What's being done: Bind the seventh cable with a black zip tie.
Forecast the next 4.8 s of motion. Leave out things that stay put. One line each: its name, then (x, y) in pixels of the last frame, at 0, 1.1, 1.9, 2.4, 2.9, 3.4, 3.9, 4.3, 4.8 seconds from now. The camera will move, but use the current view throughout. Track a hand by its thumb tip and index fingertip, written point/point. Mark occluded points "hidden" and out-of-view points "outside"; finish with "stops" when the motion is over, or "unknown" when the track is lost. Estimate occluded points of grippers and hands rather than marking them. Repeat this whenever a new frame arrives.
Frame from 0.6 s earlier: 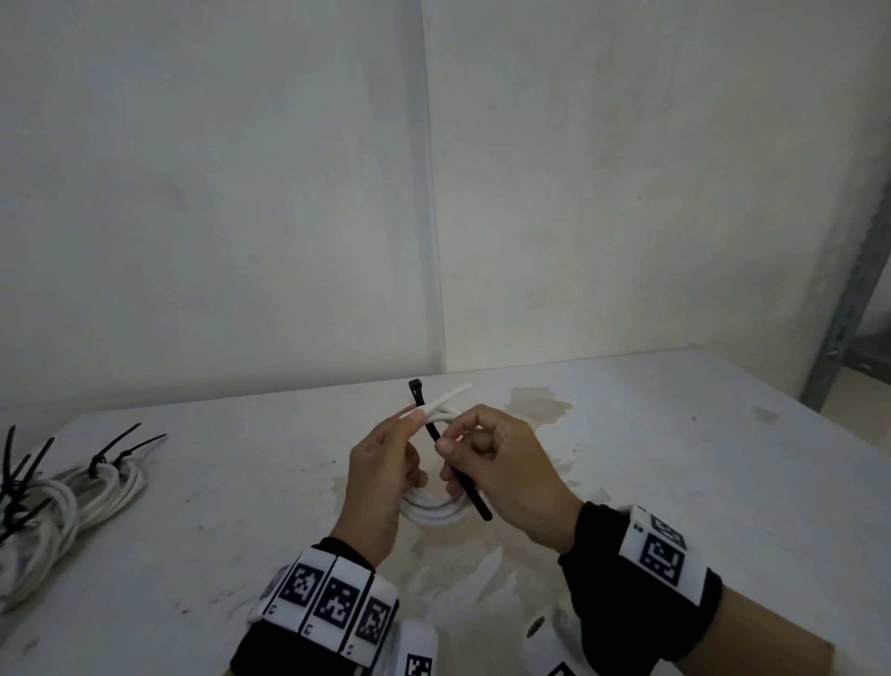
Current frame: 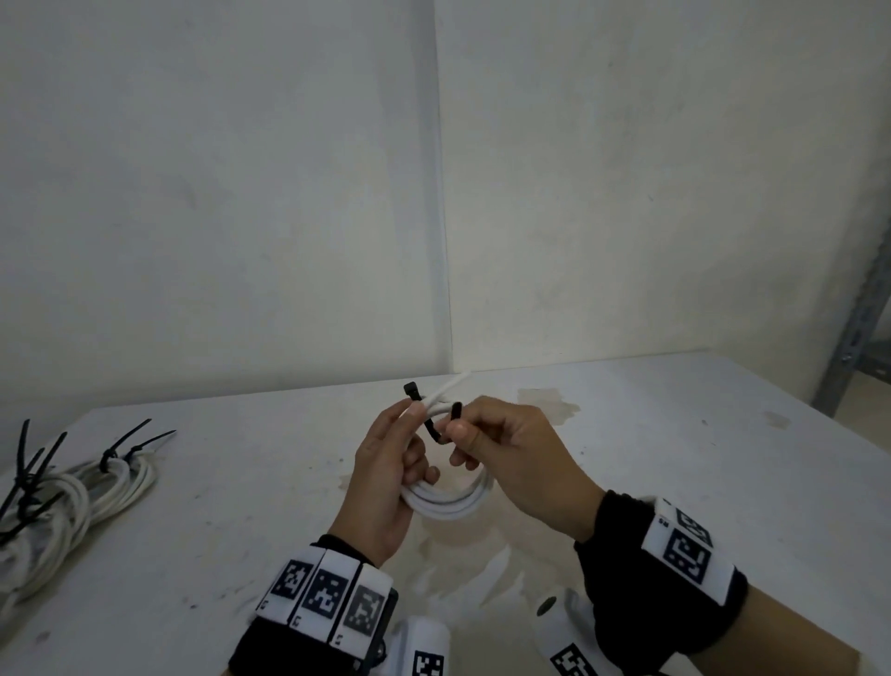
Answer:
coiled white cable: (447, 466) (452, 472) (437, 465) (449, 491) (462, 494) (457, 486) (468, 490) stops
black zip tie: (434, 428) (436, 428) (424, 425) (439, 435) (453, 427) (455, 405) (465, 406) (455, 406) (454, 401)
left hand: (420, 404)/(435, 405) (413, 399)/(439, 418) (407, 402)/(428, 415) (433, 422)/(446, 423) (448, 419)/(458, 445) (422, 414)/(444, 434) (442, 422)/(467, 439) (449, 401)/(465, 441) (451, 408)/(465, 436)
right hand: (440, 423)/(436, 430) (432, 414)/(442, 452) (422, 439)/(426, 449) (444, 389)/(433, 389) (458, 367)/(454, 394) (446, 383)/(456, 406) (458, 376)/(471, 397) (446, 382)/(462, 404) (446, 371)/(456, 396)

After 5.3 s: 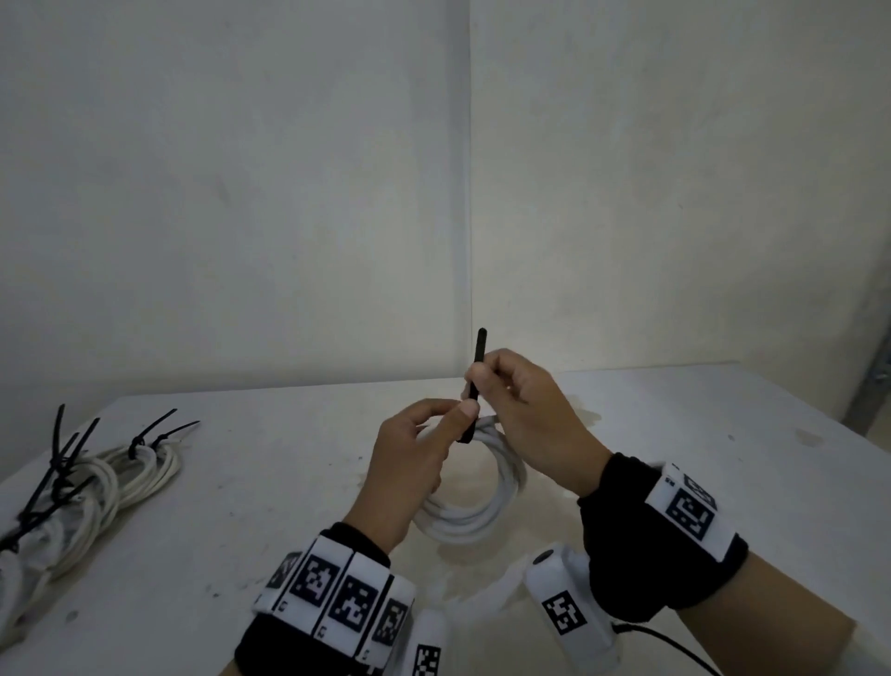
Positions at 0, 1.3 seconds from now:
coiled white cable: (469, 484) (102, 585)
black zip tie: (475, 392) (138, 496)
left hand: (468, 398)/(474, 418) (45, 562)/(79, 532)
right hand: (469, 364)/(471, 387) (120, 527)/(152, 478)

